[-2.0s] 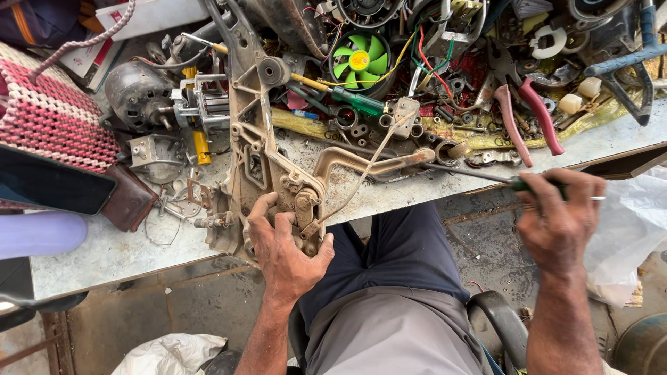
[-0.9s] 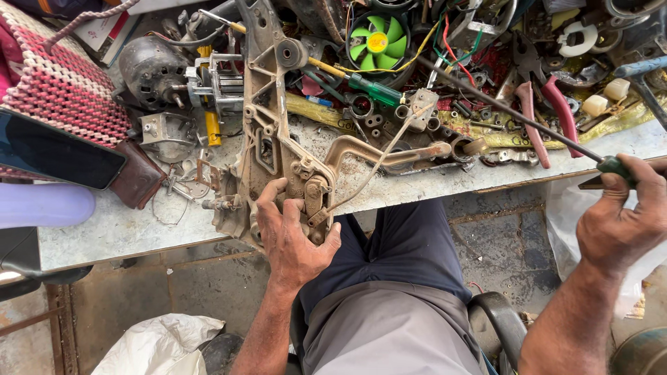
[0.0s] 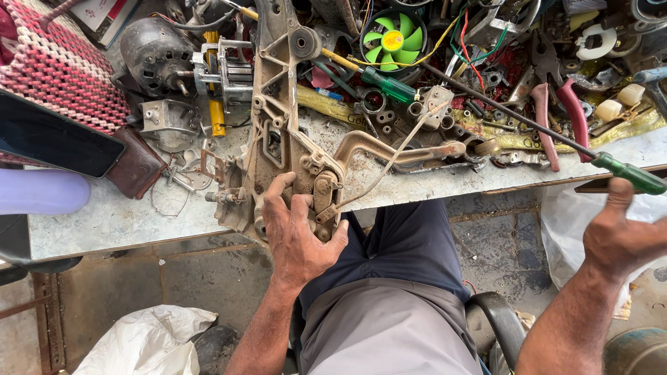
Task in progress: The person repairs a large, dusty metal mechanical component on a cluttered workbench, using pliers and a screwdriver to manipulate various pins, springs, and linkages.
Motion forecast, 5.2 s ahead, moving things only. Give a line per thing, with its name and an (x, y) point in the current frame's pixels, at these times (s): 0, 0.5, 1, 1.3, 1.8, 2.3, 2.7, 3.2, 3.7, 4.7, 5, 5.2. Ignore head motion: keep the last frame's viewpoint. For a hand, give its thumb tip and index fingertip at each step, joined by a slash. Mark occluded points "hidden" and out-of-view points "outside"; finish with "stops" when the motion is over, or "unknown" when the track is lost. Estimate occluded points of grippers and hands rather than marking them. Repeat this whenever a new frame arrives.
large dusty metal bracket assembly with lever: (292, 148) (292, 147) (294, 150) (295, 153) (295, 152) (293, 153) (290, 147) (261, 160) (199, 179) (201, 130) (196, 128) (168, 156)
left hand: (343, 225)/(312, 201) (345, 223)/(314, 200) (346, 224)/(315, 204) (348, 223)/(317, 207) (346, 227)/(317, 210) (342, 227)/(319, 209) (331, 228)/(310, 199) (279, 235)/(278, 192) (184, 249)/(206, 175) (200, 259)/(186, 210) (198, 258)/(181, 208) (197, 256)/(176, 209)

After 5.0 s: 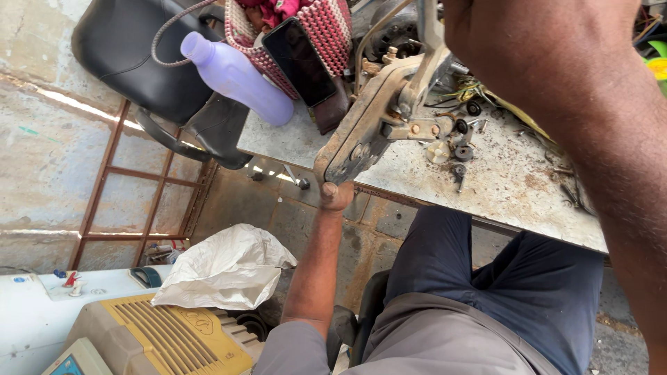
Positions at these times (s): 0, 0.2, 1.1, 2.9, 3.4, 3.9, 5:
large dusty metal bracket assembly with lever: (388, 94) (387, 92) (386, 90) (384, 95) (385, 95) (391, 95) (468, 129)
left hand: (327, 191)/(335, 149) (329, 188)/(334, 146) (331, 185)/(337, 145) (322, 186)/(333, 151) (322, 185)/(334, 151) (328, 192)/(341, 155) (445, 252)/(396, 187)

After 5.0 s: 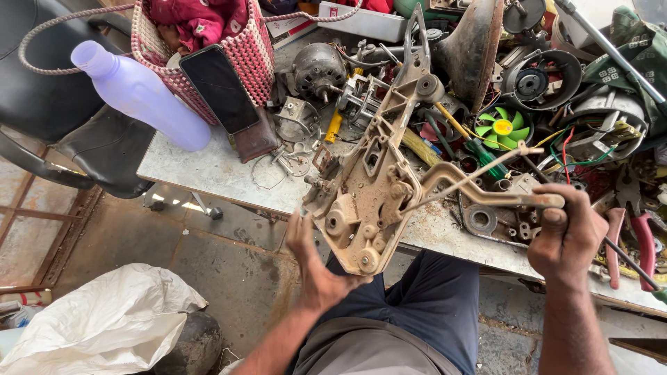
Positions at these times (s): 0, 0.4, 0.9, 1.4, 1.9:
large dusty metal bracket assembly with lever: (382, 169) (392, 172) (392, 169) (417, 155) (418, 165)
left hand: (370, 286)/(320, 225) (328, 231)/(354, 221) (351, 232)/(358, 228) (339, 211)/(348, 210) (303, 248)/(333, 173)
right hand: (556, 200)/(543, 187) (560, 218)/(539, 207) (504, 219)/(505, 210) (537, 277)/(542, 265) (556, 296)/(555, 274)

